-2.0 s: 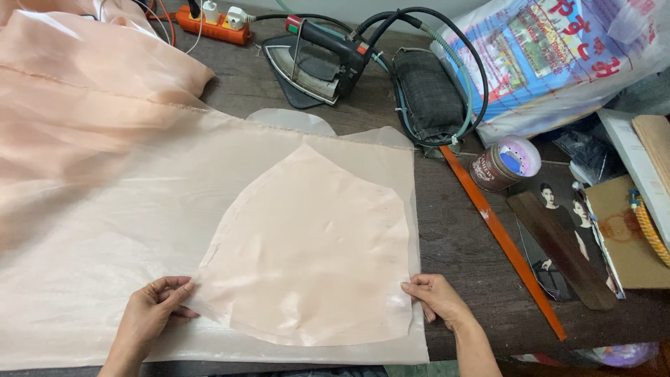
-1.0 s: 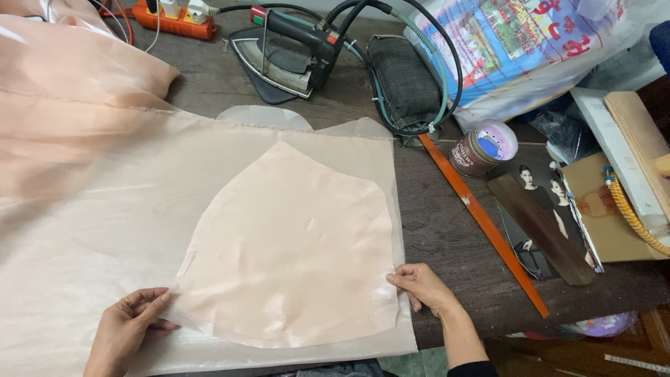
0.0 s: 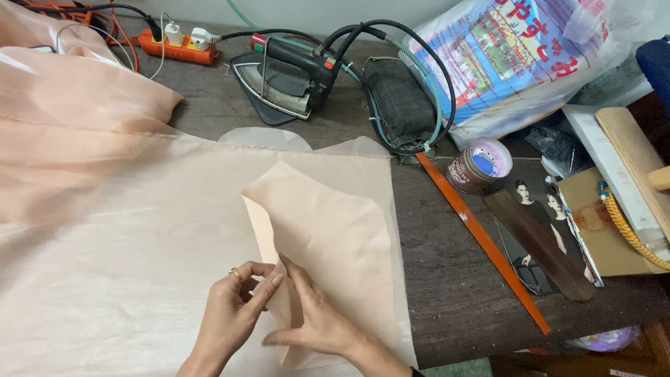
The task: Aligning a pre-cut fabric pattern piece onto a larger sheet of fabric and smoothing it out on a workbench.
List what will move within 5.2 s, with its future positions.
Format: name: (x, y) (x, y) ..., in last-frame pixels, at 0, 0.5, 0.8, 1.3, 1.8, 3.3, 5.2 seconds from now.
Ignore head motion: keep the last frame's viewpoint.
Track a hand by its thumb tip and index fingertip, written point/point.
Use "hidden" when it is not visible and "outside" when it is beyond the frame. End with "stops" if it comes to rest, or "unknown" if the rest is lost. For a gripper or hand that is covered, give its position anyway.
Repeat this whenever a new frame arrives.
small peach fabric pattern piece: (327, 251) (320, 246) (320, 244) (463, 229) (451, 232) (459, 226) (459, 226)
large sheer peach fabric sheet: (136, 215) (136, 215) (136, 215) (136, 215) (136, 215) (181, 162) (130, 146)
left hand: (278, 279)/(279, 282) (266, 259)/(265, 259) (263, 257)/(260, 265) (434, 282)/(429, 277) (264, 249)/(269, 247) (102, 154)/(98, 155) outside
right hand: (267, 340)/(285, 254) (312, 309)/(308, 301) (353, 302)/(341, 289) (556, 246)/(553, 225) (506, 288)/(492, 266) (374, 159)/(378, 160) (398, 243)/(393, 234)

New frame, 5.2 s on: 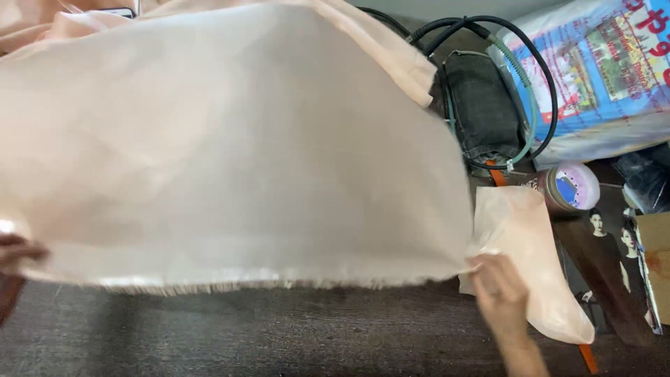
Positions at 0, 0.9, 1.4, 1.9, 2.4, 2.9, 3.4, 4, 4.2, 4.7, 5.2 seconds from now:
large sheer peach fabric sheet: (230, 152) (264, 177) (276, 145) (297, 149) (270, 184) (274, 198) (256, 227) (274, 274) stops
left hand: (38, 271)/(53, 259) (216, 202)/(217, 178) (254, 111)/(249, 83) (262, 149)/(269, 109) (219, 212)/(205, 187) (272, 185)/(275, 156) (175, 293)/(166, 255) (200, 369)/(196, 331) (224, 330)/(218, 294) (147, 305)/(126, 272) (223, 218)/(211, 187)
right hand: (471, 273)/(469, 264) (400, 180)/(395, 168) (415, 145)/(413, 129) (442, 149)/(457, 129) (396, 186)/(405, 165) (394, 191)/(404, 170) (407, 287)/(414, 256) (451, 347)/(449, 319) (427, 335)/(432, 302) (416, 331)/(421, 297) (405, 242)/(413, 217)

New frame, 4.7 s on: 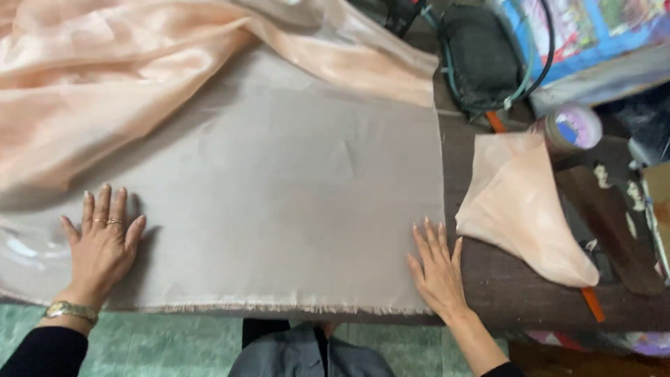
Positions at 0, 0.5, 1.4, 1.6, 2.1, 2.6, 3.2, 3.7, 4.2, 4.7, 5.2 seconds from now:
large sheer peach fabric sheet: (220, 141) (220, 141) (283, 173) (281, 174) (273, 177) (247, 159) (247, 159) (247, 159) (241, 163) (226, 163) (220, 162)
left hand: (145, 220)/(126, 189) (220, 145)/(209, 118) (331, 318)/(339, 295) (327, 319)/(335, 297) (316, 316)/(325, 300) (317, 295)/(326, 278) (323, 277)/(317, 260) (344, 273)/(325, 257) (347, 260)/(342, 261) (314, 250)/(311, 240) (303, 236)/(310, 231)
right hand: (410, 255)/(416, 223) (400, 175)/(410, 152) (438, 320)/(437, 300) (440, 326)/(439, 307) (449, 326)/(450, 315) (451, 276)/(447, 269) (437, 175)/(429, 165) (440, 182)/(436, 174) (437, 161)/(437, 158) (422, 131)/(414, 128) (417, 129)/(407, 130)

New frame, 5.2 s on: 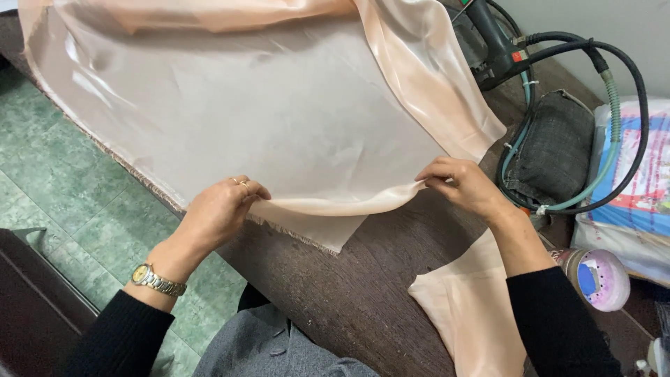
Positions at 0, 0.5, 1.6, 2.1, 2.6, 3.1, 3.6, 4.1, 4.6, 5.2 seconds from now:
large sheer peach fabric sheet: (251, 99) (250, 98) (274, 80) (262, 80) (269, 80) (271, 78) (273, 79) (276, 81) (280, 80) (283, 90)
left hand: (254, 198)/(265, 199) (251, 185)/(261, 183) (261, 156)/(267, 156) (263, 162)/(265, 161) (265, 164)/(267, 161) (268, 162)/(273, 161) (263, 178)/(267, 166) (262, 158)/(265, 151) (258, 173)/(260, 158) (253, 192)/(255, 190)
right hand: (426, 181)/(417, 176) (426, 174)/(419, 170) (416, 182)/(417, 178) (412, 182)/(414, 171) (416, 184)/(416, 180) (415, 188)/(418, 180) (415, 188)/(417, 180) (414, 185)/(415, 177) (418, 192)/(420, 182) (423, 210)/(425, 202)

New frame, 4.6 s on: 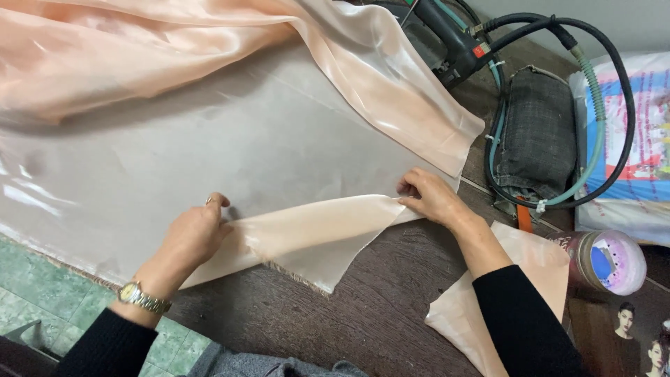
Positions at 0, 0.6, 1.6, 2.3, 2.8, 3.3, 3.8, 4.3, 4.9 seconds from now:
large sheer peach fabric sheet: (230, 115) (237, 126) (242, 135) (253, 128) (226, 140) stops
left hand: (230, 229)/(228, 211) (229, 253)/(231, 249) (393, 211)/(393, 210) (398, 203)/(396, 202) (334, 203)/(334, 196) (228, 245)/(222, 239) (216, 218)/(210, 205) (222, 194)/(216, 194) (208, 177)/(214, 176)
right hand: (401, 204)/(400, 192) (411, 222)/(411, 212) (411, 225)/(414, 204) (412, 221)/(411, 203) (410, 216)/(413, 211) (410, 216)/(413, 209) (410, 216)/(413, 210) (409, 216)/(412, 210) (428, 201)/(429, 198)

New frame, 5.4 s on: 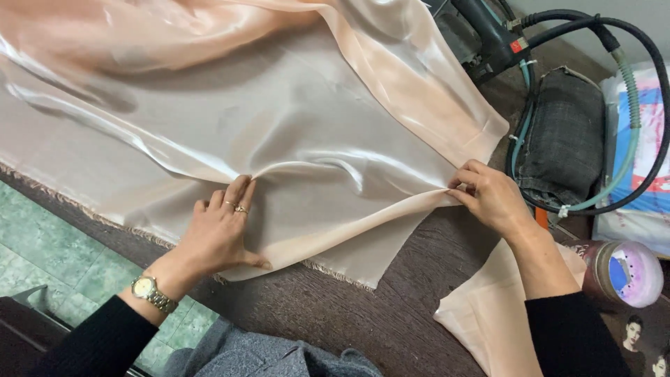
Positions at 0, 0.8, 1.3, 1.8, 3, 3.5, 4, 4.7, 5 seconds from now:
large sheer peach fabric sheet: (251, 120) (250, 123) (240, 92) (230, 71) (242, 84) (245, 84) (239, 92) (241, 97) (245, 90)
left hand: (267, 269)/(251, 183) (241, 259)/(259, 198) (209, 170)/(239, 131) (186, 131)/(217, 122) (158, 152)/(233, 127) (168, 159)/(239, 120) (172, 162)/(246, 140) (174, 162)/(240, 142) (187, 172)/(239, 148)
right hand: (452, 193)/(453, 190) (455, 192)/(454, 190) (470, 182)/(467, 179) (466, 170)/(467, 168) (452, 200)/(451, 198) (449, 203)/(448, 202) (440, 210)/(436, 210) (440, 211)/(435, 212) (443, 189)/(441, 191)

